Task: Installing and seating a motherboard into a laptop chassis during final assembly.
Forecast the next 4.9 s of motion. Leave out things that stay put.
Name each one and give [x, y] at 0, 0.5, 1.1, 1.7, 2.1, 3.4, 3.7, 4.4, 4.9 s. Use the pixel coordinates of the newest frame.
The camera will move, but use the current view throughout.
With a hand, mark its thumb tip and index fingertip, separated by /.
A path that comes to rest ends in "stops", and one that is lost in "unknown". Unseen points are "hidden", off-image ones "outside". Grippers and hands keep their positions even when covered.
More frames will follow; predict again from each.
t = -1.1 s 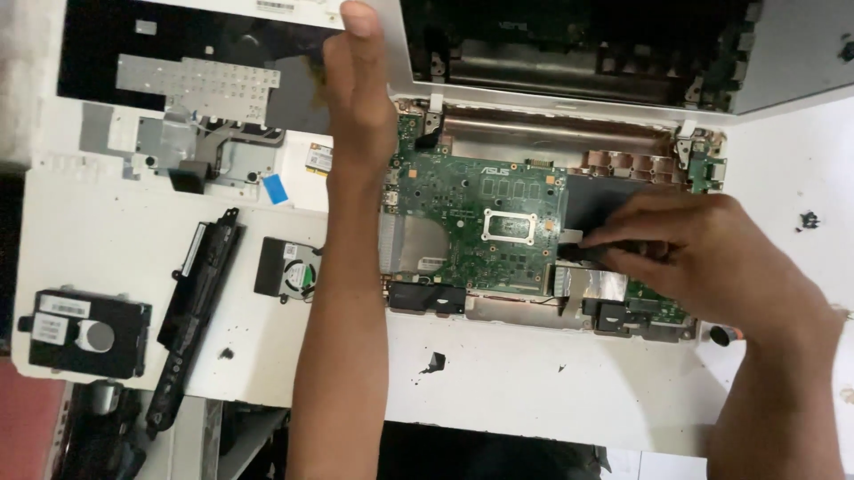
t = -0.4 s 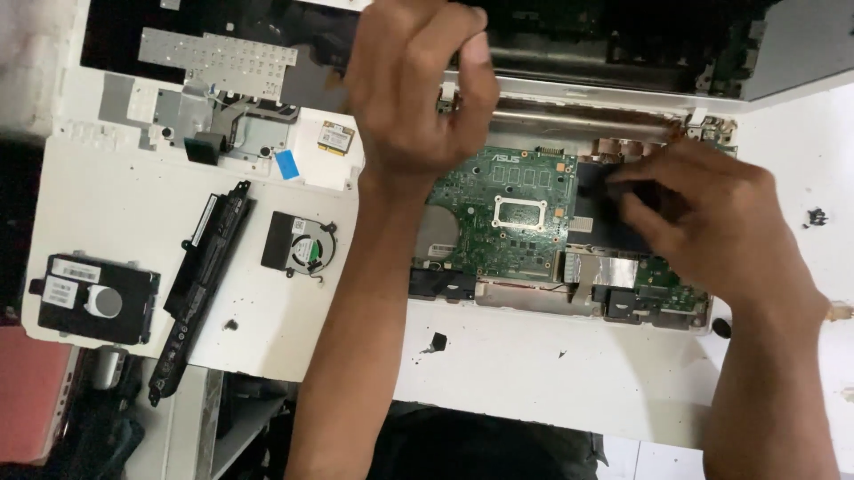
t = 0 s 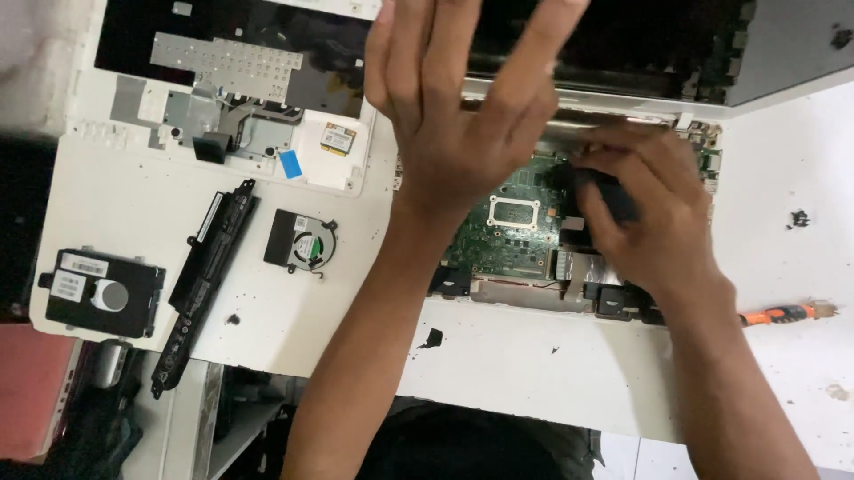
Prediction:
small black cleaning sponge: [603, 195] [569, 198] [582, 196] [627, 217] [617, 222] [623, 198] [602, 229] [589, 232] [619, 206]
white laptop with hinged screen: [621, 37] [662, 15] outside stops
left hand: [526, 29]/[556, 15] [561, 10]/outside [562, 141]/[556, 133] [541, 144]/[519, 140] [546, 136]/[522, 134] [559, 159]/[534, 144] [539, 241]/[545, 157] [534, 243]/[548, 151] [531, 237]/[536, 151]
right hand: [584, 173]/[579, 162] [567, 183]/[554, 169] [567, 179]/[565, 174] [599, 219]/[596, 197] [606, 230]/[598, 210] [612, 213]/[606, 185] [604, 236]/[595, 216] [588, 237]/[573, 221] [593, 210]/[585, 190]

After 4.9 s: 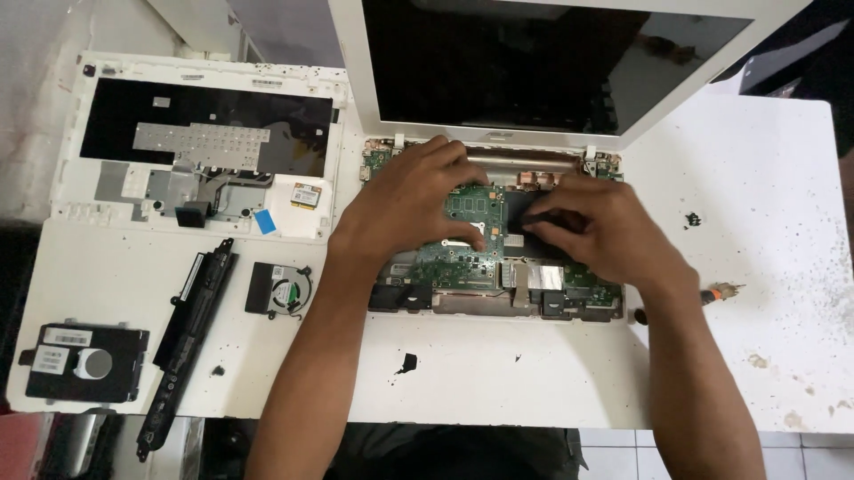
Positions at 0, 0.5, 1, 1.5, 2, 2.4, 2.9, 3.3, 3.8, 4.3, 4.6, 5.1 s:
small black cleaning sponge: [550, 224] [553, 240] [582, 205] [554, 239] [569, 232] [581, 225] [569, 175] [428, 167] [437, 190] [395, 259] [386, 266] [456, 340]
left hand: [484, 258]/[478, 188] [492, 193]/[466, 188] [496, 206]/[473, 198] [493, 203]/[468, 196] [482, 208]/[474, 189] [474, 195]/[467, 189] [438, 142]/[437, 134] [397, 120]/[386, 118] [396, 184]/[401, 174] stops
right hand: [530, 230]/[521, 214] [537, 248]/[526, 234] [555, 210]/[543, 190] [534, 246]/[524, 233] [538, 244]/[532, 228] [546, 236]/[540, 220] [553, 174]/[549, 153] [439, 172]/[432, 173] [455, 187]/[436, 186] [401, 251]/[404, 244] [385, 255]/[385, 248] [442, 339]/[439, 309]

